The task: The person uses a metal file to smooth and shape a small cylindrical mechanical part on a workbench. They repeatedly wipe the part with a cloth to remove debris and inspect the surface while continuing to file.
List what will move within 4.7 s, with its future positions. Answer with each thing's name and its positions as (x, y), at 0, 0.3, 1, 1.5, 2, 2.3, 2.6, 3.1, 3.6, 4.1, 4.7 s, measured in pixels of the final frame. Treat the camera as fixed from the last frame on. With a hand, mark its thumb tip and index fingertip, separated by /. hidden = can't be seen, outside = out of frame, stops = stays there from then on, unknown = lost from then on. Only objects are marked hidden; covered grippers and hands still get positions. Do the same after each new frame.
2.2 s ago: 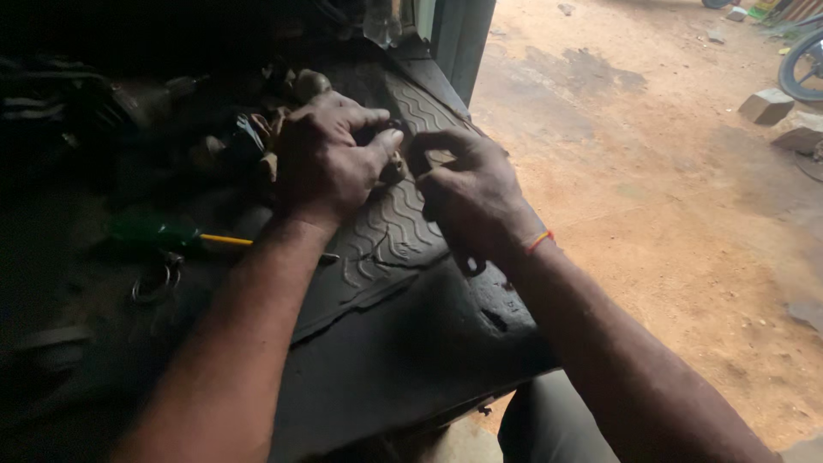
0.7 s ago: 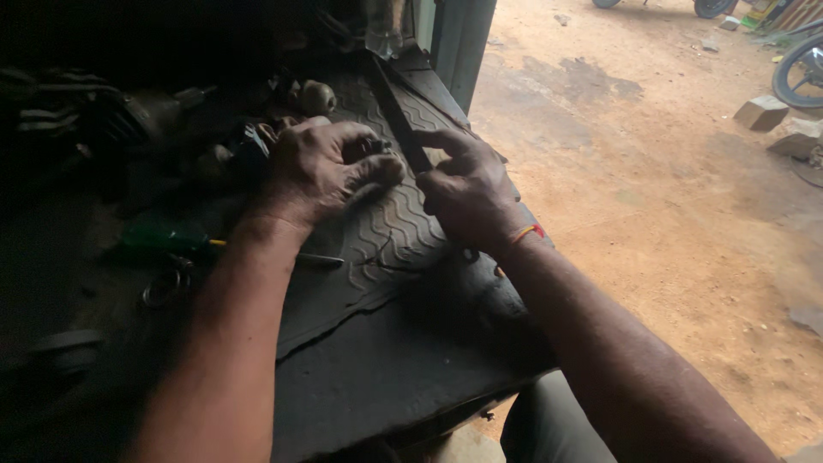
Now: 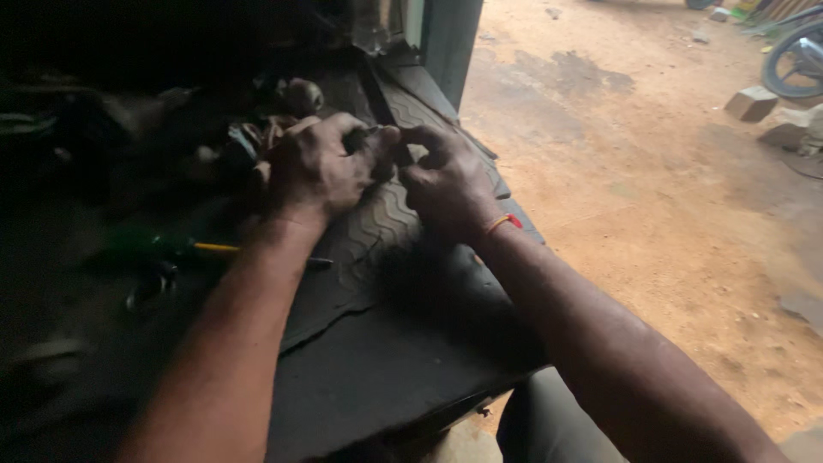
long flat metal file blade: (404, 152) (393, 151) (428, 143) (400, 157) (393, 160) (395, 159) (436, 145) (406, 151) (415, 161) (397, 158) (421, 151)
small cylindrical mechanical part: (366, 148) (362, 154) (352, 155) (365, 162) (365, 163) (370, 161) (371, 161) (374, 163) (375, 162) (376, 161) (365, 153)
left hand: (393, 138)/(356, 142) (382, 122)/(342, 155) (332, 110)/(309, 142) (368, 100)/(348, 131) (388, 103)/(357, 136) (396, 104)/(361, 132) (395, 109)/(363, 143) (400, 108)/(367, 145) (389, 100)/(369, 138) (380, 99)/(360, 120) (356, 103)/(360, 107)
right hand: (405, 168)/(397, 146) (401, 175)/(400, 141) (441, 163)/(426, 125) (409, 176)/(396, 135) (405, 180)/(388, 164) (395, 167)/(384, 155) (444, 158)/(429, 122) (402, 151)/(398, 136) (423, 174)/(409, 146) (404, 166)/(389, 139) (433, 166)/(416, 123)

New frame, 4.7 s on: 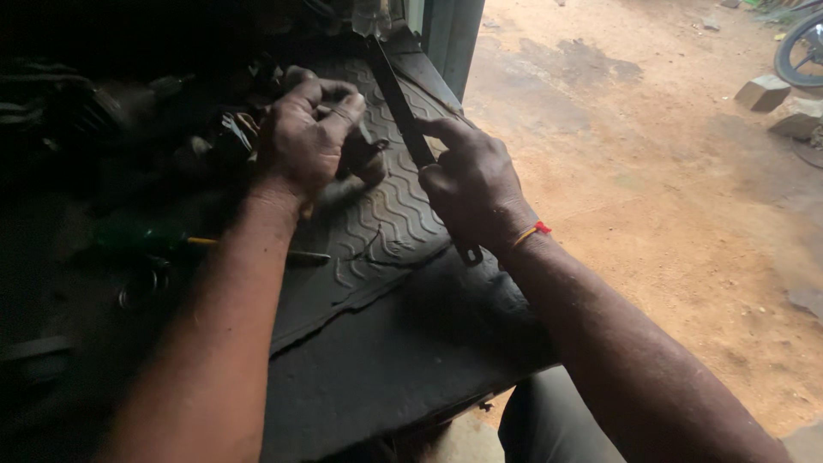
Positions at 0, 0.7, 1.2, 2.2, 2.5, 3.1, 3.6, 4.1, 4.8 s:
long flat metal file blade: (419, 149) (407, 154) (402, 182) (450, 141) (475, 109) (505, 171) (511, 184) (514, 189) (496, 189)
left hand: (351, 100)/(356, 104) (370, 113)/(367, 128) (378, 93)/(349, 112) (385, 108)/(347, 122) (384, 107)/(350, 122) (368, 108)/(349, 116) (392, 104)/(350, 115) (386, 100)/(353, 123) (386, 100)/(349, 113)
right hand: (431, 164)/(413, 120) (416, 166)/(406, 123) (413, 196)/(401, 163) (448, 136)/(437, 118) (491, 129)/(474, 77) (473, 150)/(450, 129) (412, 154)/(397, 141) (428, 157)/(408, 147) (415, 151)/(392, 133)

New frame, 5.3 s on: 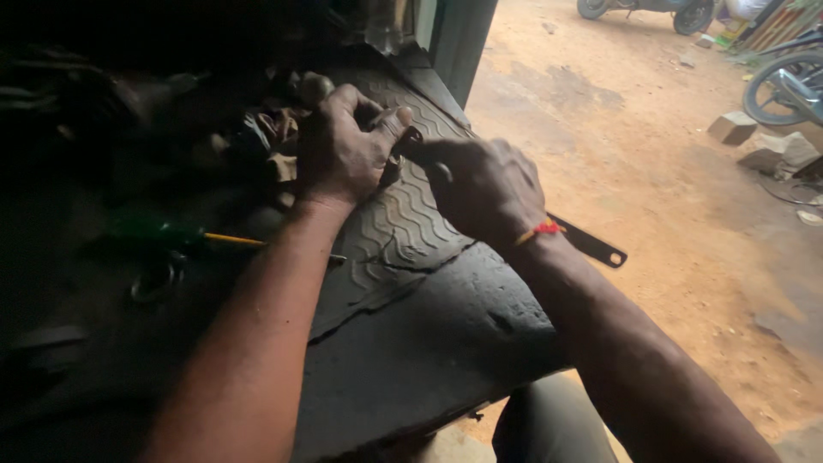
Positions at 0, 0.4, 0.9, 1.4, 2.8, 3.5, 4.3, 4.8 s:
long flat metal file blade: (508, 202) (515, 211) (503, 207) (502, 210) (518, 205) (504, 212) (514, 216) (525, 213)
small cylindrical mechanical part: (387, 150) (385, 154) (378, 152) (382, 155) (376, 146) (380, 151) (390, 153) (369, 150)
left hand: (411, 112)/(377, 126) (405, 107)/(367, 120) (396, 106)/(361, 122) (400, 111)/(360, 126) (394, 116)/(372, 96) (393, 117)/(387, 131) (414, 137)/(396, 126) (388, 101)/(350, 106)
right hand: (438, 166)/(414, 150) (445, 175)/(419, 159) (428, 167)/(401, 153) (421, 168)/(398, 150) (444, 172)/(426, 154) (434, 172)/(419, 161) (447, 173)/(435, 162) (450, 170)/(433, 153)

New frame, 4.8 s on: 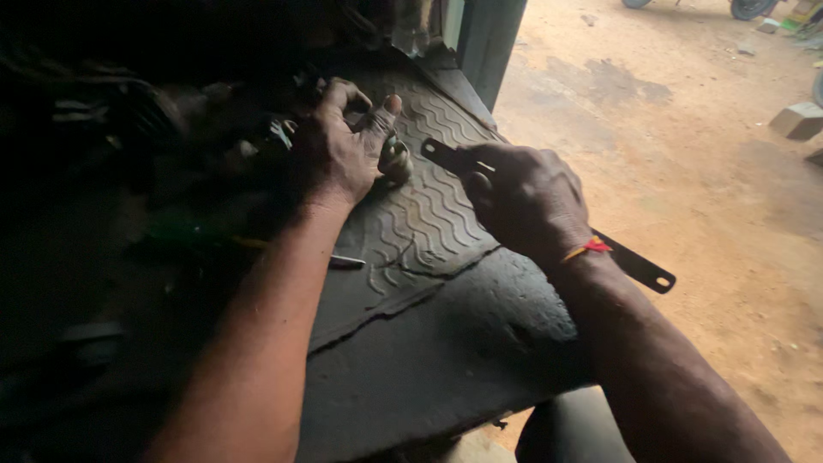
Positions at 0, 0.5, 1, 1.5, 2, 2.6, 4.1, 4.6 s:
small cylindrical mechanical part: (387, 150) (408, 135) (416, 141) (409, 139) (405, 137) (405, 150) (398, 148) (387, 151)
left hand: (405, 100)/(368, 106) (420, 128)/(401, 114) (427, 136)/(399, 119) (418, 131)/(388, 127) (417, 131)/(385, 125) (416, 134)/(394, 139) (410, 128)/(379, 128) (396, 114)/(384, 120)
right hand: (468, 171)/(451, 153) (458, 166)/(441, 150) (468, 169)/(454, 159) (462, 162)/(445, 154) (458, 168)/(438, 155) (460, 175)/(448, 160) (461, 171)/(445, 158) (450, 204)/(436, 188)

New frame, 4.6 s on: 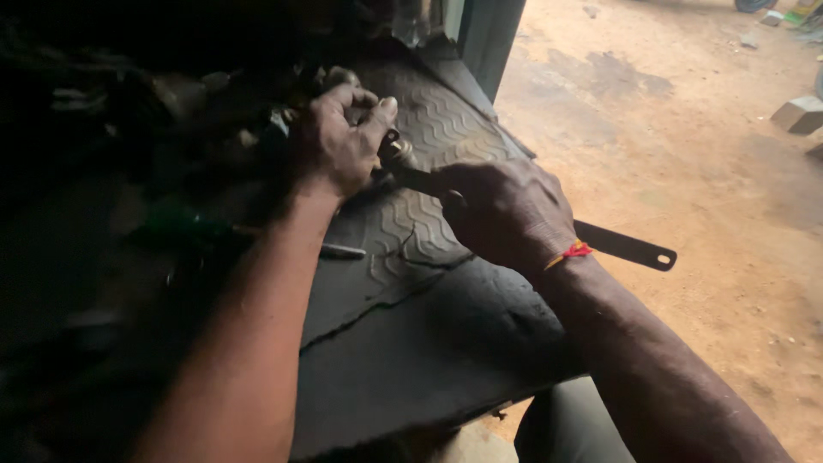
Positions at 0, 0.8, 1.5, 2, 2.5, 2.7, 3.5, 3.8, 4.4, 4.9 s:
long flat metal file blade: (530, 216) (529, 207) (476, 229) (423, 258) stops
small cylindrical mechanical part: (383, 143) (391, 146) (313, 60) (340, 96) (365, 125) (353, 136) (370, 106) (378, 127) (421, 148) (378, 130)
dirty brown cloth rag: (297, 148) (297, 148) (297, 148) (362, 155) (438, 123) (379, 165) (395, 163) (399, 136) (437, 136) (419, 148)
left hand: (391, 105)/(379, 111) (416, 110)/(379, 123) (277, 33)/(267, 48) (320, 59)/(323, 84) (339, 92)/(350, 95) (340, 104)/(358, 103) (360, 101)/(351, 100) (378, 98)/(379, 106) (422, 139)/(424, 139) (380, 114)/(391, 102)
right hand: (446, 195)/(432, 179) (455, 170)/(432, 160) (401, 234)/(361, 218) (355, 179)/(353, 136) (467, 93)/(462, 88) (375, 173)/(383, 132) (377, 134)/(391, 101) (396, 122)/(394, 107) (436, 130)/(438, 105) (419, 150)/(395, 110)

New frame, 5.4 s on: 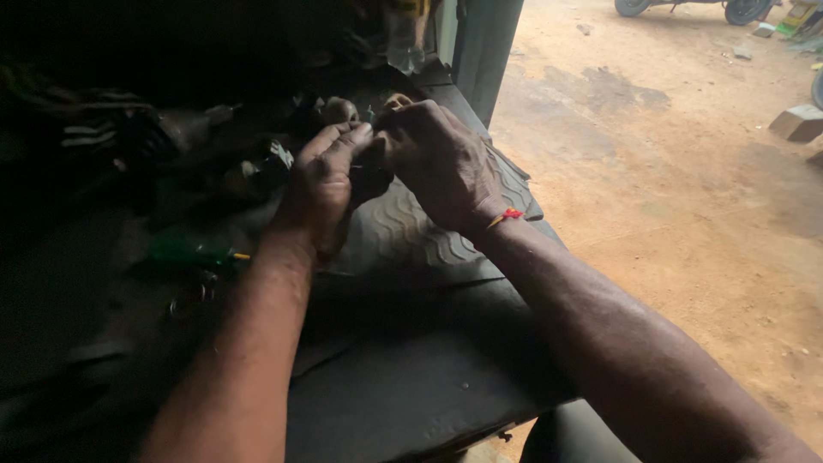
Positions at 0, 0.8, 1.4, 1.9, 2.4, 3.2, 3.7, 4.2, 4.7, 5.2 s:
long flat metal file blade: (418, 279) (418, 279) (418, 279) (418, 279) (418, 279) (418, 279) (418, 279) (418, 279) (441, 269) (547, 185)
small cylindrical mechanical part: (368, 152) (395, 159) (366, 147) (377, 164) (384, 160) (372, 157) (382, 175) (380, 188) (390, 184) (393, 192)
dirty brown cloth rag: (399, 129) (459, 142) (398, 170) (406, 136) (417, 138) (406, 149) (478, 121) (392, 153) stops
left hand: (356, 133)/(380, 137) (385, 184)/(392, 146) (355, 173)/(368, 141) (381, 128)/(402, 138) (398, 154)/(412, 160) (384, 180)/(389, 138) (370, 191)/(389, 159) (371, 186)/(380, 152) (386, 161)/(401, 136) (382, 161)/(414, 146)
right hand: (385, 150)/(393, 120) (482, 96)/(447, 115) (405, 174)/(381, 130) (412, 132)/(403, 133) (421, 138)/(400, 128) (411, 175)/(407, 158) (485, 101)/(470, 93) (435, 204)/(440, 204) (399, 275)/(408, 265) (466, 201)/(460, 195)

